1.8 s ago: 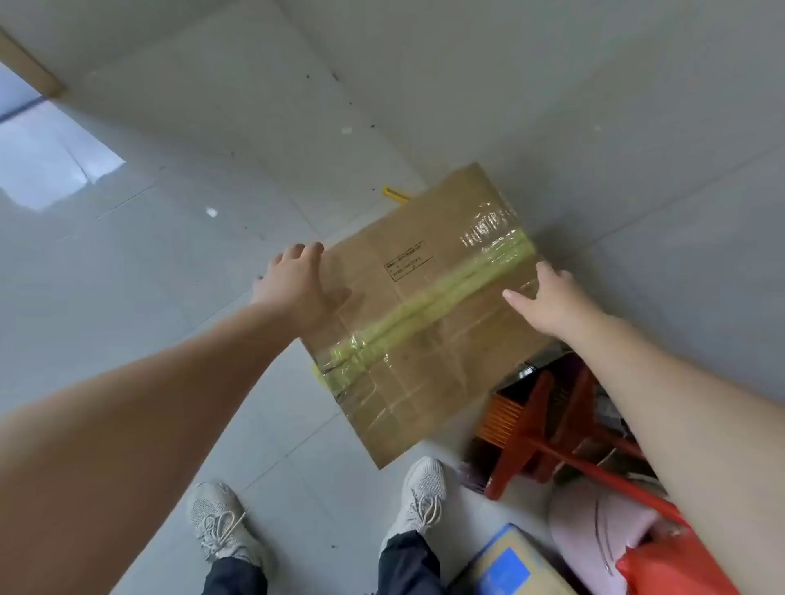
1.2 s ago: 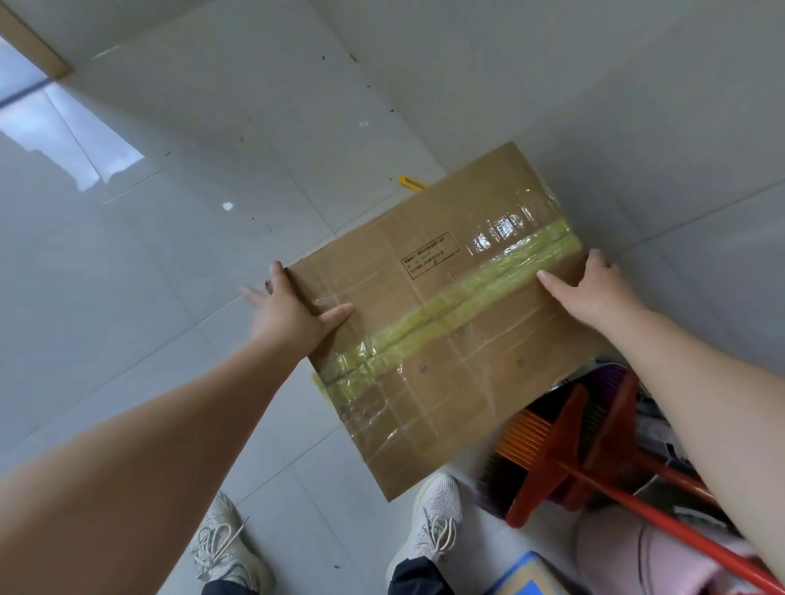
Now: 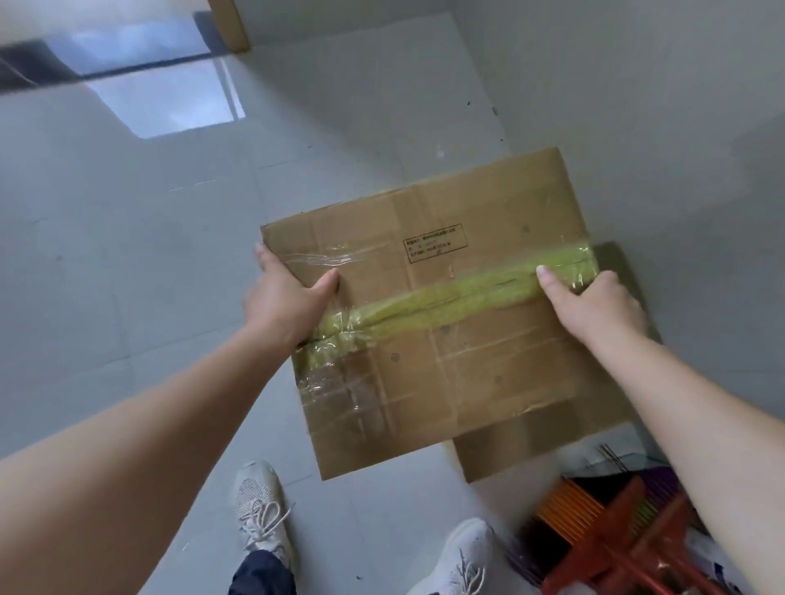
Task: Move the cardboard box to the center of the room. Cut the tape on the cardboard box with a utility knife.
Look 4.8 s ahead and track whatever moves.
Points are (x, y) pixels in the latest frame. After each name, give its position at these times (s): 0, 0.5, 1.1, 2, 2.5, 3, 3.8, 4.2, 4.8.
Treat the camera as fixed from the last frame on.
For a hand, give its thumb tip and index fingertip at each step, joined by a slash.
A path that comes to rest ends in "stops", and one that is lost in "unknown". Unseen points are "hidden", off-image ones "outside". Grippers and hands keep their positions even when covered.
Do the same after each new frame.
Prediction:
cardboard box with yellow tape: (446, 303) (201, 224) (140, 250) (123, 266) (116, 261) stops
yellow utility knife: (520, 241) (520, 241) (520, 241) (520, 241) (520, 241) (520, 241) (512, 231) (482, 215) (244, 88)
left hand: (331, 265)/(259, 238) (29, 192)/outside (20, 221)/outside (38, 247)/outside (221, 198)/(222, 187) (367, 190)/(370, 178) (439, 195)/(443, 185) (413, 185)/(416, 174) (255, 118)/(254, 98)
right hand: (543, 266)/(597, 287) (273, 167)/(343, 183) (197, 208)/(252, 214) (181, 243)/(228, 236) (258, 198)/(284, 206) (400, 187)/(417, 188) (509, 231)/(518, 227) (476, 206)/(481, 204) (235, 68)/(252, 74)

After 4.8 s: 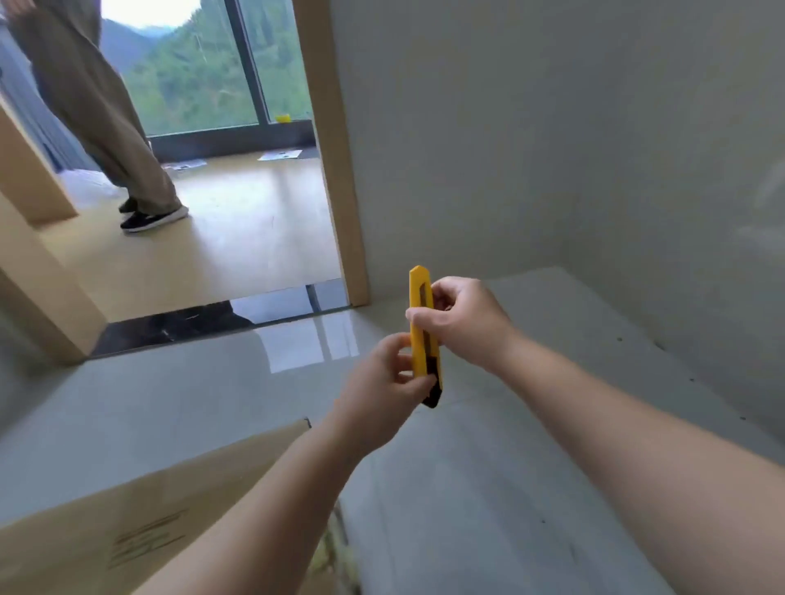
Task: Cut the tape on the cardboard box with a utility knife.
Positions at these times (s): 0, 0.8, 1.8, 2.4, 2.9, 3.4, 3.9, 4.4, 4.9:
yellow utility knife: (424, 336) (385, 396) (353, 392) (374, 432) (351, 508) (352, 505) (362, 515) (381, 547) (374, 547)
left hand: (432, 375)/(432, 347) (410, 435)/(425, 428) (381, 420)/(397, 414) (334, 452)/(332, 453) (245, 489)/(234, 448) (280, 465)/(279, 434) (268, 472)/(305, 420) (289, 475)/(315, 467) (317, 459)/(315, 458)
right hand: (411, 312)/(429, 319) (403, 440)/(383, 420) (379, 415)/(365, 387) (372, 423)/(369, 431) (347, 500)/(344, 497) (351, 499)/(341, 492) (359, 508)/(350, 511) (374, 542)/(364, 546) (364, 535)/(361, 544)

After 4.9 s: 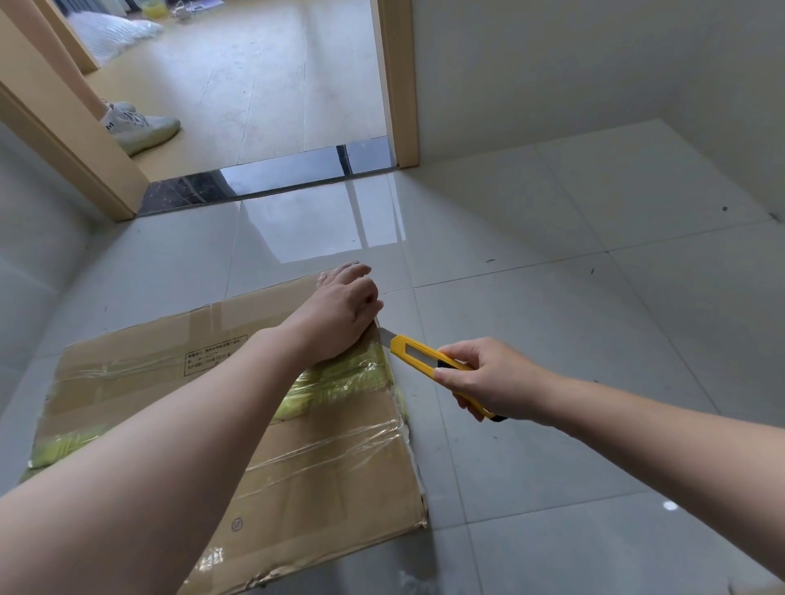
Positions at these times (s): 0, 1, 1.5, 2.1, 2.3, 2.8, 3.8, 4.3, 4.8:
cardboard box with yellow tape: (224, 413) (224, 413) (224, 413) (224, 413) (224, 413) (224, 413) (211, 366) (260, 317) (329, 308)
yellow utility knife: (446, 374) (461, 412) (480, 422) (494, 480) (514, 506) (517, 478) (397, 384) (390, 262) (438, 270)
left hand: (380, 299)/(376, 300) (387, 301)/(370, 306) (377, 307)/(371, 310) (380, 306)/(372, 308) (380, 306)/(373, 307) (381, 292)/(371, 275) (226, 298)/(194, 273) (214, 304)/(176, 282) (285, 306)/(238, 278)
right hand: (431, 368)/(426, 377) (443, 406)/(434, 417) (461, 415)/(454, 427) (475, 479)/(470, 487) (496, 508)/(493, 518) (516, 497)/(513, 479) (364, 380)/(394, 397) (364, 245)/(382, 264) (411, 261)/(434, 276)

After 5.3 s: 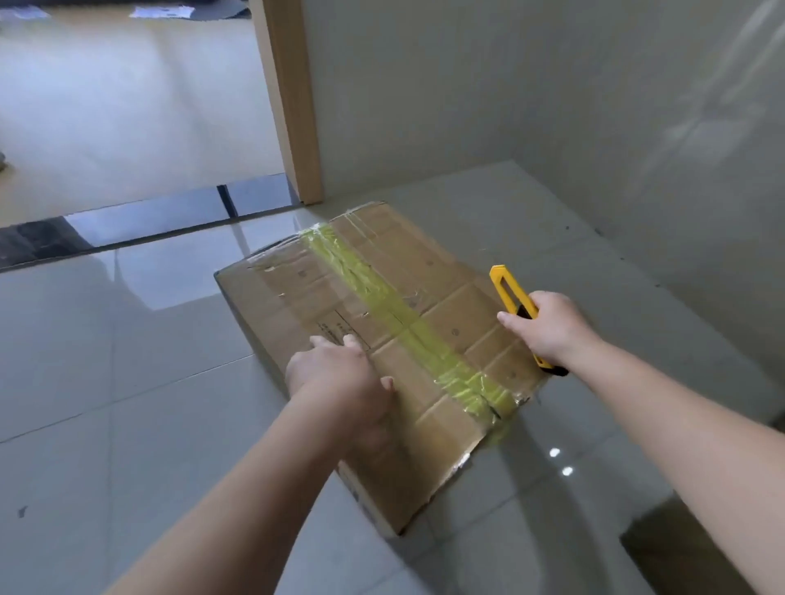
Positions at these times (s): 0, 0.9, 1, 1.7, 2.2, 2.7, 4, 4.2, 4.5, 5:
cardboard box with yellow tape: (388, 315) (423, 341) (418, 345) stops
yellow utility knife: (526, 317) (625, 464) (617, 464) (589, 442) (576, 463) (561, 490) (532, 563) outside outside (620, 554)
left hand: (386, 368)/(342, 333) (453, 459)/(434, 468) (457, 462)/(441, 471) (455, 460)/(439, 469) (457, 458)/(442, 471) (472, 457)/(458, 471) (470, 433)/(440, 458) (472, 429)/(444, 456) (482, 414)/(456, 445) (475, 444)/(461, 459)
right hand: (500, 312)/(531, 324) (619, 445)/(607, 444) (611, 442)/(600, 440) (590, 423)/(579, 417) (575, 447)/(563, 432) (558, 472)/(540, 468) (516, 547)/(508, 545) outside outside (606, 541)/(594, 534)

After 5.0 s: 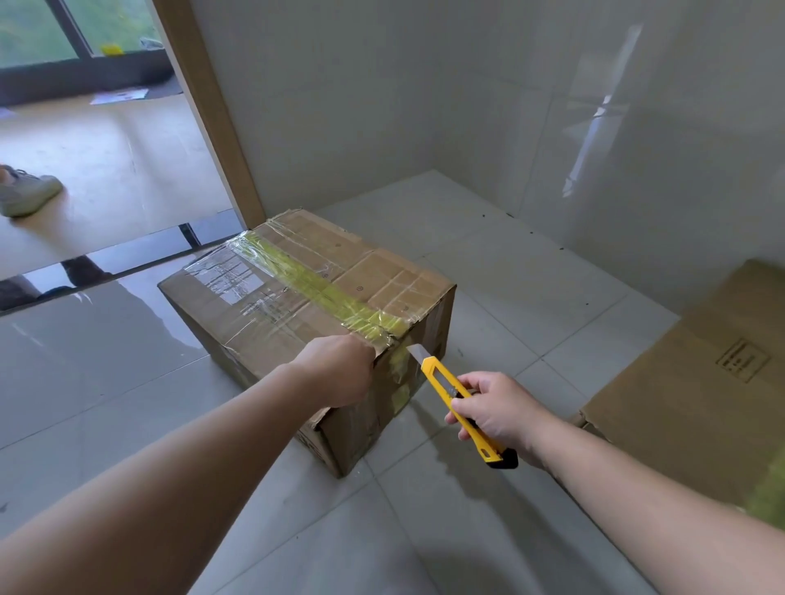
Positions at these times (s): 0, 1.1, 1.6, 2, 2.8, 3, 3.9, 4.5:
yellow utility knife: (466, 410) (442, 301) (344, 271) (282, 250) (263, 256) stops
left hand: (361, 360)/(352, 374) (334, 326)/(320, 343) (236, 258)/(241, 269) (240, 250)/(248, 259) (239, 252)/(245, 260) (239, 252)/(246, 259) (238, 253)/(242, 259) (236, 249)/(240, 254)
right hand: (457, 404)/(445, 400) (437, 309)/(433, 312) (341, 276)/(338, 280) (282, 256)/(286, 257) (271, 263)/(270, 261) (268, 263)/(267, 260) (273, 263)/(268, 262) (281, 265)/(274, 267)

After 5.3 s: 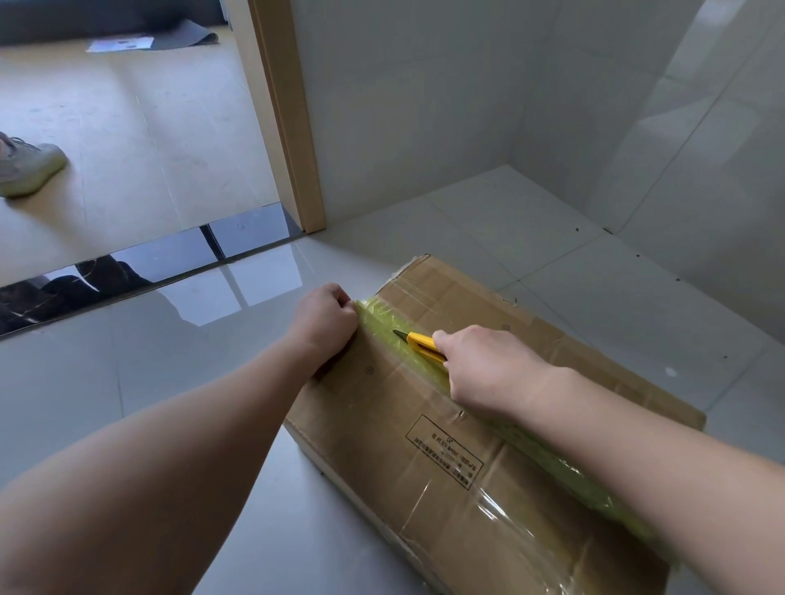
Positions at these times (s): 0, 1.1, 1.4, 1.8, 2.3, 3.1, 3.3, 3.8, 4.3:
yellow utility knife: (432, 348) (472, 385) (480, 389) (494, 400) (529, 425) (579, 461) (605, 464) (571, 446) (561, 448)
left hand: (348, 299)/(351, 302) (432, 340)/(399, 282) (435, 343)/(400, 281) (441, 344)/(429, 296) (450, 358)/(430, 297) (486, 370)/(471, 315) (472, 345)/(470, 317) (473, 370)/(460, 381) (473, 375)/(466, 380)
right hand: (450, 356)/(442, 353) (491, 393)/(475, 381) (499, 396)/(486, 387) (520, 406)/(498, 392) (553, 436)/(527, 411) (598, 474)/(565, 424) (620, 477)/(588, 430) (584, 462)/(565, 433) (594, 465)/(576, 453)

